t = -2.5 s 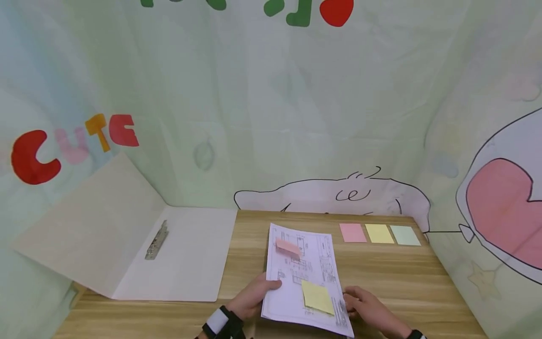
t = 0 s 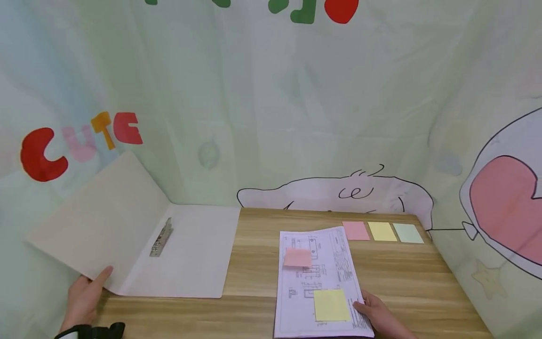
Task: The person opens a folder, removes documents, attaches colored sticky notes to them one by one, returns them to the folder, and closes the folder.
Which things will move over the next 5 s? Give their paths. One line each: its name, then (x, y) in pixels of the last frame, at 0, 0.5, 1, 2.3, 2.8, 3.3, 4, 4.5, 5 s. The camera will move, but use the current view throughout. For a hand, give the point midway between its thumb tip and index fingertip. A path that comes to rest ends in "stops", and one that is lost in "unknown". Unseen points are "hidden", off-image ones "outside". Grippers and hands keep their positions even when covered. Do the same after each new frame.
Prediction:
stack of printed documents with sticky notes: (320, 280) (317, 277) (318, 274) (302, 259) (295, 257) (295, 261) (294, 266) stops
white folder with metal clip: (152, 243) (171, 246) (195, 250) (238, 258) (246, 259) (246, 258) (243, 266) stops
left hand: (97, 262) (116, 265) (152, 274) (200, 286) (208, 287) (212, 296) (264, 271) (254, 234) (253, 228)
right hand: (339, 295) (337, 294) (338, 290) (321, 271) (314, 268) (312, 273) (311, 284) stops

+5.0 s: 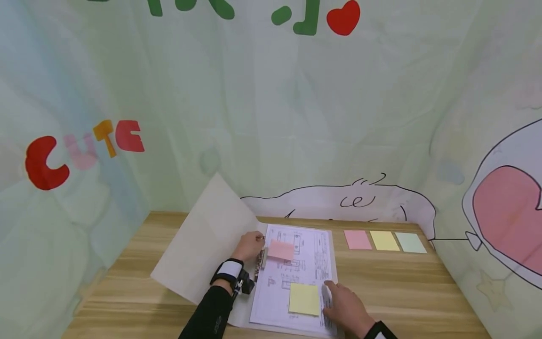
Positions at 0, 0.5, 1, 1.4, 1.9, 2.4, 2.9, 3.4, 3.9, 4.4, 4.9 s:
left hand: (255, 236) (253, 242) (250, 258) (249, 263) (247, 266) (245, 269) (244, 274) (245, 273) (245, 273) (251, 285) (241, 337)

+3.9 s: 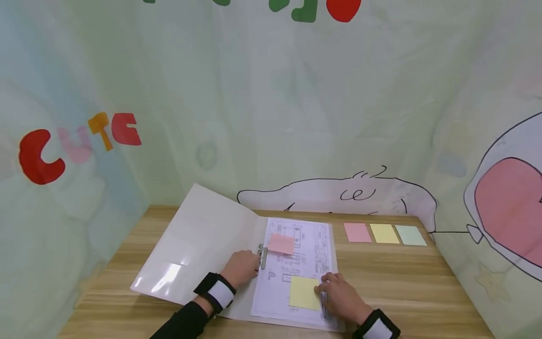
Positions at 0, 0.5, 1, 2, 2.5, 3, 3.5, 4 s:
white folder with metal clip: (249, 245) (249, 245) (249, 245) (243, 264) (288, 252) (299, 258) (297, 266) (298, 268)
left hand: (246, 267) (252, 279) (242, 331) (228, 282) (262, 286) (267, 280) (266, 277) (269, 283)
right hand: (309, 295) (308, 294) (308, 294) (309, 294) (309, 293) (315, 292) (334, 271) (314, 279)

